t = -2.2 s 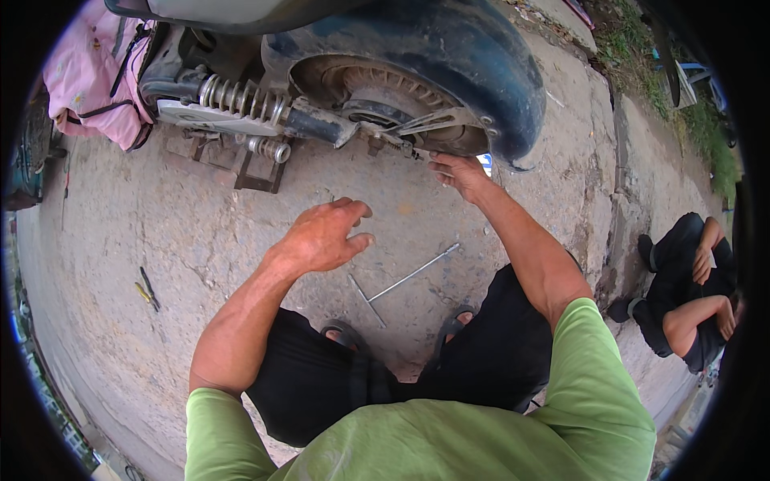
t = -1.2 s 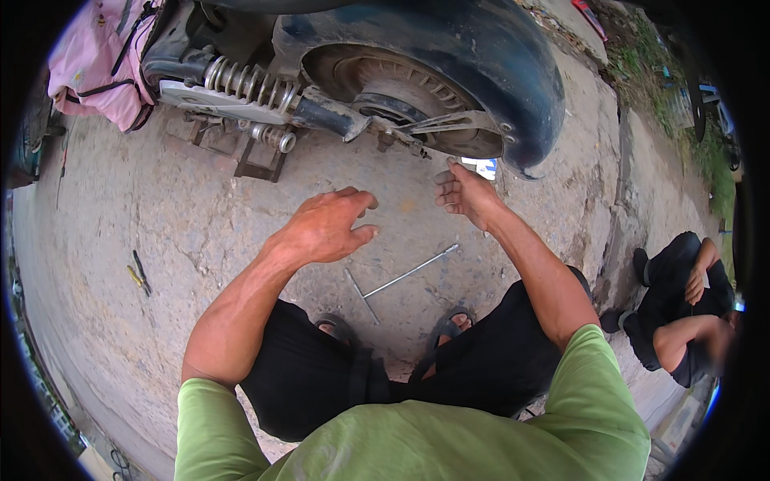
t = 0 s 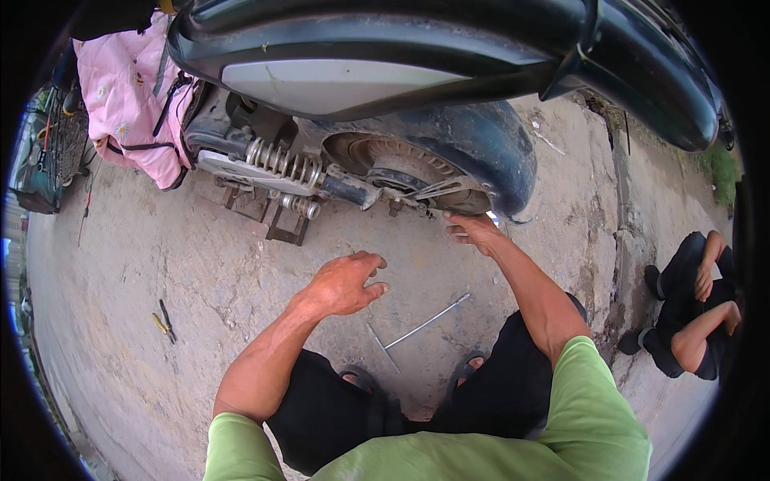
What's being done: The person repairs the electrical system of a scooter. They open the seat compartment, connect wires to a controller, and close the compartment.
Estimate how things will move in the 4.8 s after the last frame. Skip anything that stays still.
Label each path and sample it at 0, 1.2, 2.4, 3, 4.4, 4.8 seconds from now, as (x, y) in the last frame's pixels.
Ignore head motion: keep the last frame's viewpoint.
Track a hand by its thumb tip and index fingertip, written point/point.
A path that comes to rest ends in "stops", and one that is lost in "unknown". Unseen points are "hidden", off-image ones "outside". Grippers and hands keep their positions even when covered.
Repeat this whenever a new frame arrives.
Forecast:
left hand: (382, 288)/(377, 266) (383, 288)/(379, 268) (388, 281)/(384, 260) (26, 202)/(46, 194) unknown
right hand: (443, 216)/(445, 218) (430, 208)/(422, 224) (460, 212)/(462, 202) (572, 238)/(568, 242) outside outside/(440, 5)

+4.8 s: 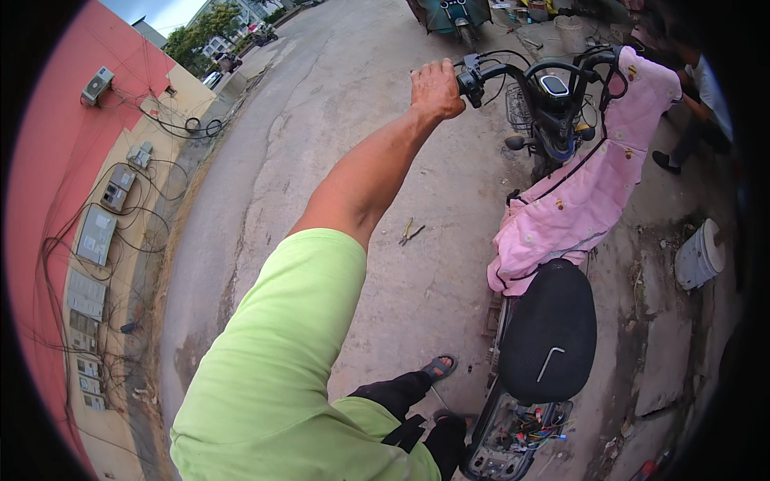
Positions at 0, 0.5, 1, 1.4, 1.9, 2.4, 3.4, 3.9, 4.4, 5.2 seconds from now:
black scooter handlebar with display: (551, 87) (555, 85) (554, 86) (554, 86) (550, 86) (530, 32) (510, 45) (516, 44) (517, 44) (530, 52)
left hand: (459, 99)/(449, 64) (452, 83)/(444, 63) (451, 82)/(443, 60) (452, 86)/(439, 69) (451, 86)/(434, 69) (418, 79)/(395, 68) (413, 69)/(389, 62) (414, 74)/(395, 73) (410, 74)/(400, 74) (425, 86)/(407, 81)
right hand: (526, 421)/(530, 423) (532, 413)/(531, 415) (533, 411)/(531, 414) (532, 415)/(528, 418) (524, 425)/(520, 427) (494, 450)/(490, 449) (505, 419)/(494, 426) (501, 417)/(488, 420) stops

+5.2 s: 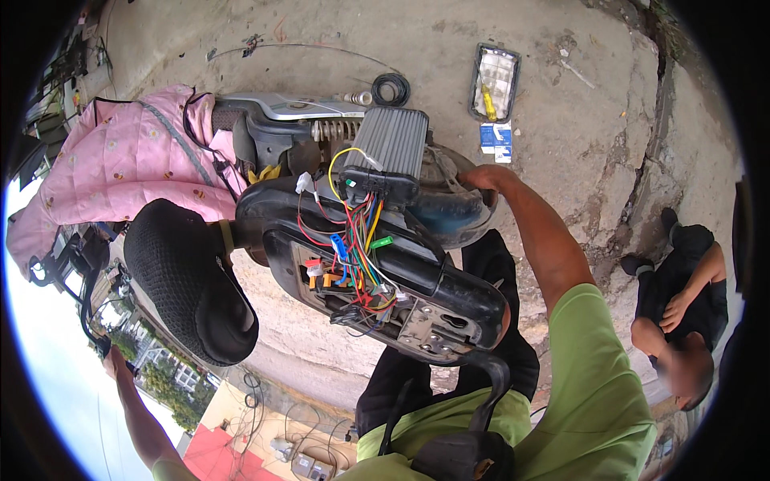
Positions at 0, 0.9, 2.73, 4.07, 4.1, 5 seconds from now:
silver ribbed controller box with wires: (387, 152) (387, 152) (387, 152) (387, 152) (387, 152) (402, 129)
black scooter handlebar with display: (63, 267) (66, 265) (70, 273) (74, 307) (76, 308) (71, 323)
left hand: (114, 346)/(118, 351) (114, 341)/(120, 348) (118, 337)/(116, 339) (115, 333)/(97, 330) (117, 333)/(98, 330) (130, 343)/(109, 350)
right hand: (456, 177)/(465, 184) (457, 179)/(475, 187) (541, 180)/(538, 182) (215, 386)/(306, 222) (225, 377)/(315, 214) (405, 117)/(464, 107)

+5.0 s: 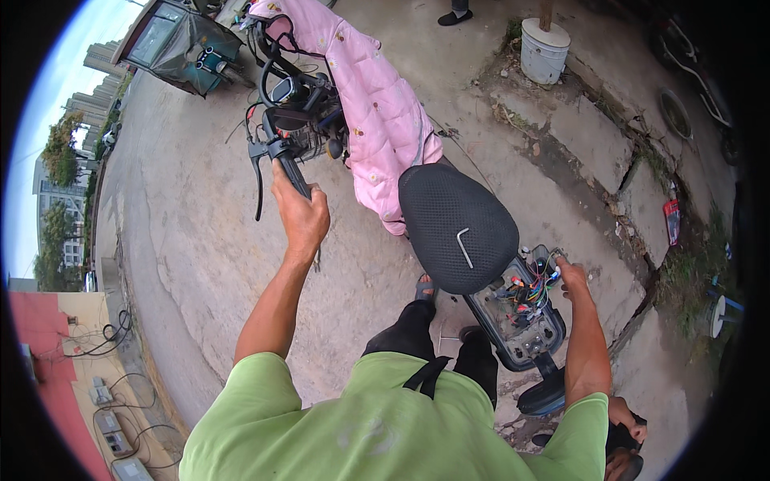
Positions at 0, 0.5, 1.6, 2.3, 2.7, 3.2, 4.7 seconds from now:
silver ribbed controller box with wires: (543, 261) (544, 256) (536, 285) (527, 304) (535, 298) (519, 320) (513, 308)
black scooter handlebar with display: (283, 91) (286, 66) (293, 57) stops
left hand: (309, 189)/(272, 160) (219, 182)/(211, 147) (206, 158)/(202, 136) (208, 158)/(206, 139) stops
right hand: (557, 258)/(566, 269) (539, 261)/(544, 273) (523, 309)/(557, 287) (508, 326)/(551, 309) (520, 321)/(545, 306) (500, 336)/(539, 323) (497, 333)/(534, 307)

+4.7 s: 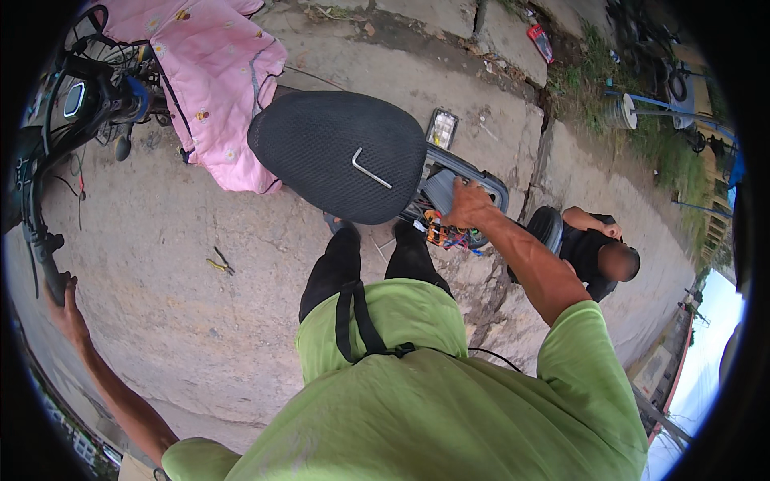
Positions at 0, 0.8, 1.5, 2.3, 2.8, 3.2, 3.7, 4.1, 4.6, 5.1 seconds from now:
left hand: (64, 282)/(55, 271) (60, 280)/(53, 269) (57, 281)/(52, 271) (52, 280)/(48, 268) (49, 281)/(43, 266) stops
right hand: (444, 223)/(462, 179) (434, 216)/(457, 175) (459, 205)/(482, 207) (456, 205)/(468, 207) (455, 202)/(478, 199) (457, 202)/(475, 201) (456, 203)/(473, 203) (453, 201)/(472, 200) (450, 202)/(470, 199) (449, 202)/(477, 199)

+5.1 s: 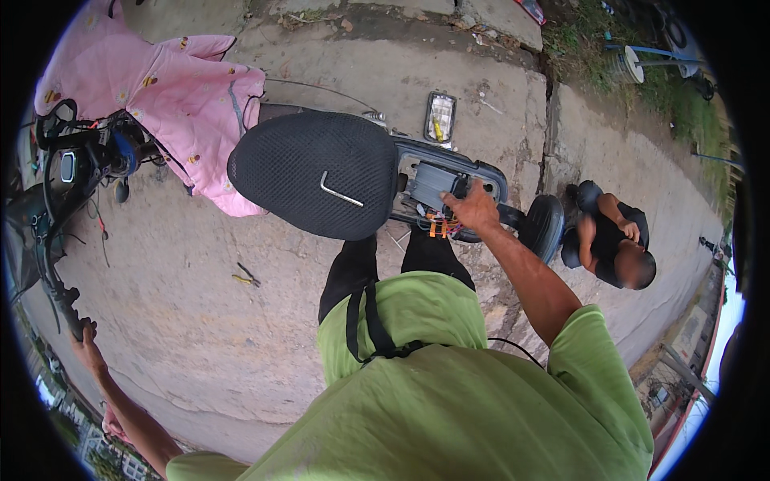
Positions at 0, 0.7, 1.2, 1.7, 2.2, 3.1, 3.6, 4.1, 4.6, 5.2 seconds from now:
right hand: (443, 197)/(474, 187) (451, 202)/(470, 197) (443, 202)/(468, 190) (444, 201)/(470, 175) (443, 198)/(462, 178) (446, 195)/(459, 187) (448, 192)/(458, 187) (445, 200)/(455, 186) (435, 197)/(445, 185) (471, 219)/(481, 208)

